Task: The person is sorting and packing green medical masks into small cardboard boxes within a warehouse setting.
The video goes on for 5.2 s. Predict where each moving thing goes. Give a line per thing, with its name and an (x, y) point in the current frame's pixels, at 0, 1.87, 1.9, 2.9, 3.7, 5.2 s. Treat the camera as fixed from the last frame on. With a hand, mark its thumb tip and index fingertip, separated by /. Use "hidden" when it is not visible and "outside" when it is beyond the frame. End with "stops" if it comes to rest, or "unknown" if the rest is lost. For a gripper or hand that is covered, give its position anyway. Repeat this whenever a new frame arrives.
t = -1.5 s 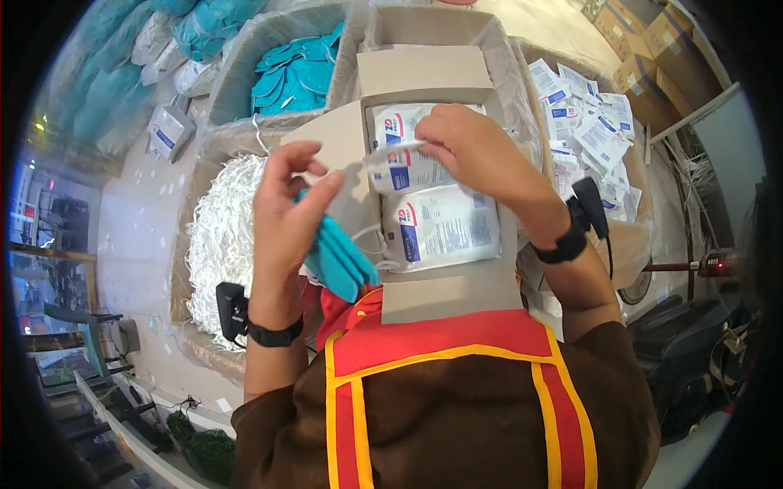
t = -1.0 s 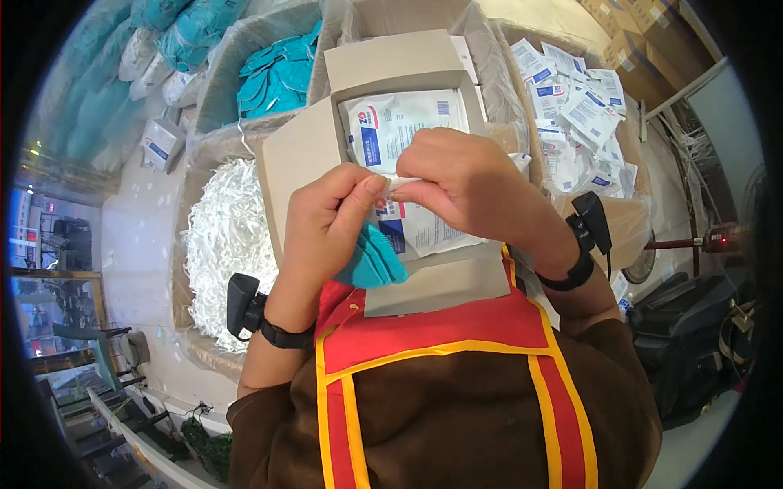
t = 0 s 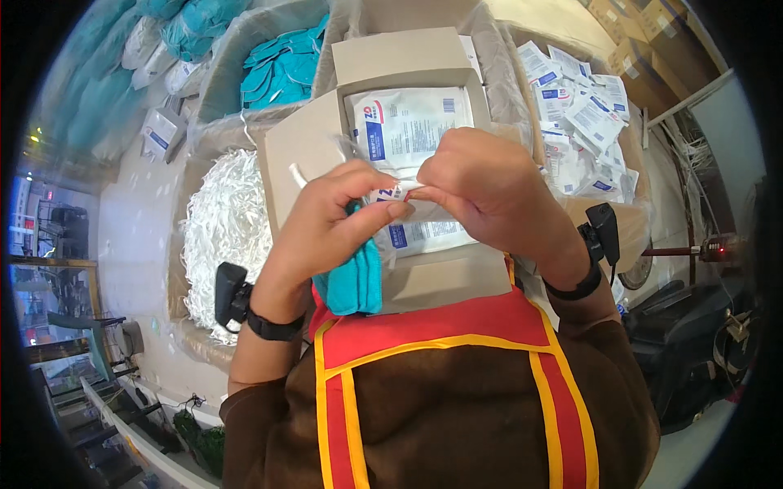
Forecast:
stack of teal masks: (352, 279) (248, 259) (245, 262) (359, 229) (322, 233) (284, 237)
white printed mask pouch: (401, 196) (470, 183) (467, 182) (467, 251) (458, 272) (462, 164)
white printed mask pouch: (406, 125) (406, 125) (406, 125) (397, 170) (393, 203) (492, 116)
white printed mask pouch: hidden hidden hidden (402, 115) (402, 115) (391, 139)
left hand: (397, 212)/(398, 191) (204, 174)/(203, 168) (192, 178)/(190, 173) (381, 166)/(375, 154) (330, 142)/(324, 156) (204, 178)/(222, 204)
right hand: (421, 194)/(433, 184) (445, 114)/(452, 106) (437, 112)/(444, 103) (416, 174)/(428, 160) (456, 225)/(470, 221) (406, 122)/(400, 105)

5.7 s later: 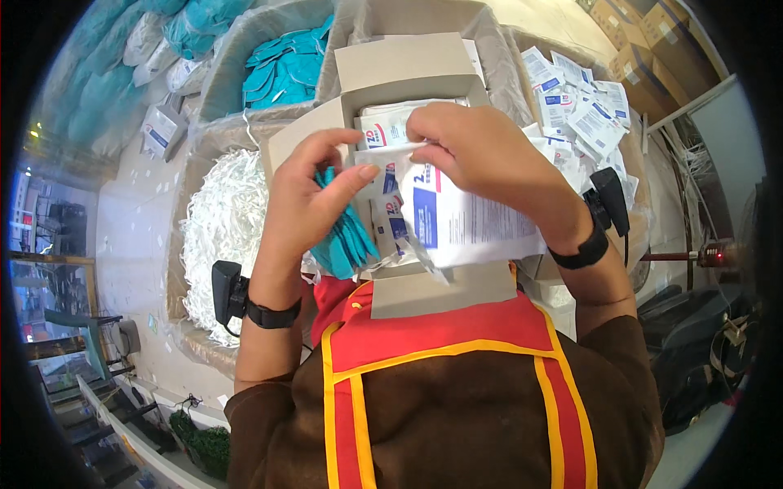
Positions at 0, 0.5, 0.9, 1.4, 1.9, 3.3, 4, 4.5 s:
stack of teal masks: (343, 238) (362, 240) (324, 230) (339, 285) (362, 312) (324, 249) (343, 238) (347, 195)
white printed mask pouch: (475, 226) (453, 296) (492, 281) (466, 288) (435, 308) (614, 152) hidden hidden
white printed mask pouch: (511, 138) (530, 169) (524, 164) (515, 155) (521, 185) (606, 137) hidden hidden
white printed mask pouch: (389, 171) (375, 181) (397, 214) (399, 231) (433, 163) (605, 82) hidden hidden
single teal mask: hidden hidden (452, 198) (430, 221) (398, 242) (357, 124) (421, 152) hidden
left hand: (359, 164)/(348, 154) (356, 135)/(359, 157) (329, 144)/(319, 134) (361, 221)/(371, 184) (398, 262)/(406, 236) (303, 172)/(303, 167) (349, 139)/(351, 143) (277, 100)/(300, 117)
right hand: (420, 152)/(426, 140) (431, 257)/(421, 249) (491, 219)/(490, 213) (464, 242)/(464, 231) (433, 279)/(428, 278) (634, 120)/(631, 118) (471, 142)/(457, 116) (390, 203)/(373, 165)

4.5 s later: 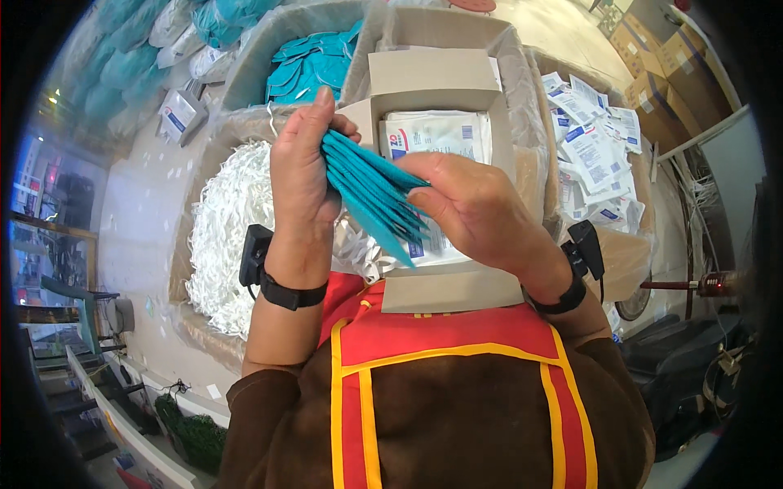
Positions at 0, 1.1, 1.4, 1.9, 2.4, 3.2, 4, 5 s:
stack of teal masks: (373, 189) (413, 76) (366, 61) (268, 79) (423, 278) (445, 288) (430, 282) (381, 266)
left hand: (315, 93)/(334, 112) (437, 153)/(430, 120) (390, 120)/(386, 113) (238, 119)/(331, 65) (401, 266)/(421, 220) (384, 276)/(417, 252) (386, 278)/(415, 238) (341, 263)/(349, 228)
right hand: (413, 201)/(402, 163) (503, 92)/(480, 9) (430, 161)/(407, 134) (440, 205)/(422, 209) (471, 206)/(458, 189) (455, 246)/(446, 227) (481, 250)/(485, 242) (534, 286)/(549, 272)

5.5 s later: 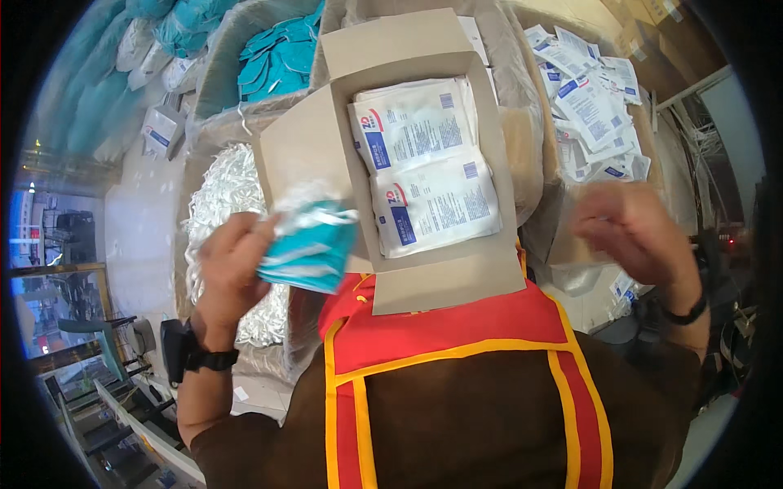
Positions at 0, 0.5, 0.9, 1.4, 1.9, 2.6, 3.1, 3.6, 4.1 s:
stack of teal masks: (308, 247) (378, 293) (387, 298) (384, 289) (378, 268) (312, 223) (362, 252) (284, 232) (190, 218)
left hand: (268, 252)/(270, 226) (336, 286)/(370, 273) (348, 285)/(382, 270) (341, 280)/(374, 259) (330, 257)/(348, 225) (266, 232)/(268, 206) (320, 246)/(326, 218) (255, 231)/(256, 208) (179, 220)/(173, 207)
right hand: (591, 220)/(585, 213) (417, 164)/(404, 177) (402, 270)/(402, 252) (402, 250)/(411, 250) (431, 234)/(445, 251) (581, 166)/(567, 195) (398, 262)/(398, 236) (535, 261)/(546, 255) (657, 216)/(650, 222)

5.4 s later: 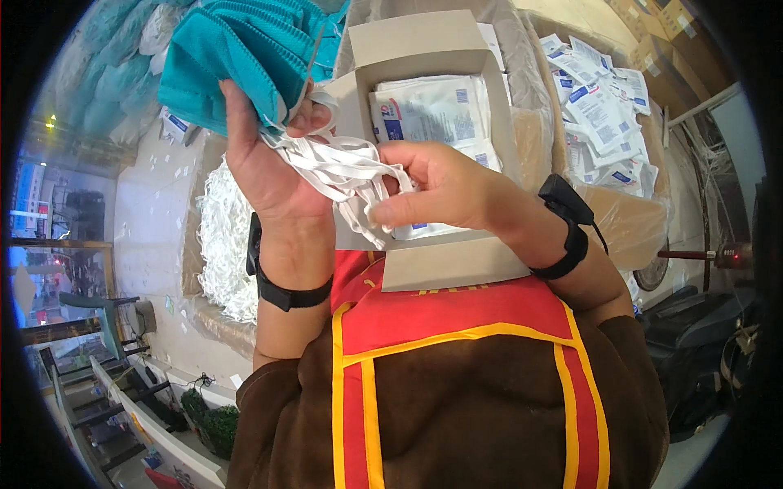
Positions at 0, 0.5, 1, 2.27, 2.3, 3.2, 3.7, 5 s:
stack of teal masks: (245, 64) (259, 56) (243, 62) (264, 57) (266, 57) (198, 79) (395, 269) (333, 295)
left hand: (230, 92)/(277, 64) (232, 78)/(294, 59) (214, 83)/(262, 57) (225, 72)/(284, 51) (228, 71)/(287, 50) (184, 110)/(216, 80) (335, 267)/(357, 213) (278, 276)/(272, 256)
right hand: (375, 191)/(351, 187) (374, 204)/(368, 209) (370, 198)/(358, 212) (378, 200)/(367, 216) (379, 198)/(368, 215) (434, 179)/(439, 209) (492, 227)/(513, 230) (617, 344)/(629, 328)

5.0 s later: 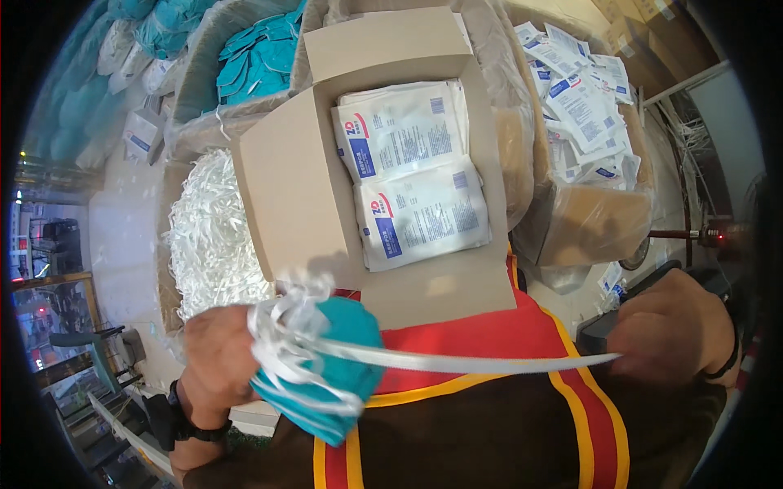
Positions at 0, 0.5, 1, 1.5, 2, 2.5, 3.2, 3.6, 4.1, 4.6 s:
stack of teal masks: (318, 364) (154, 187) (191, 112) (144, 118) (132, 119) (346, 280) (223, 218) (240, 212) (340, 206) (347, 206)
left hand: (258, 334)/(247, 318) (143, 209)/(145, 167) (160, 157)/(238, 74) (145, 124)/(203, 65) (133, 134)/(179, 83) (165, 231)/(200, 165) (197, 229)/(191, 212) (222, 217)/(213, 190) (328, 207)/(324, 180) (331, 211)/(323, 184)
right hand: (611, 368)/(623, 349) (531, 157)/(524, 193) (350, 120)/(337, 174) (339, 261)/(326, 286) (329, 294)/(326, 305) (447, 193)/(464, 226) (572, 281)/(579, 300) (639, 195)/(624, 213) (635, 280)/(624, 273) (653, 229)/(644, 221)

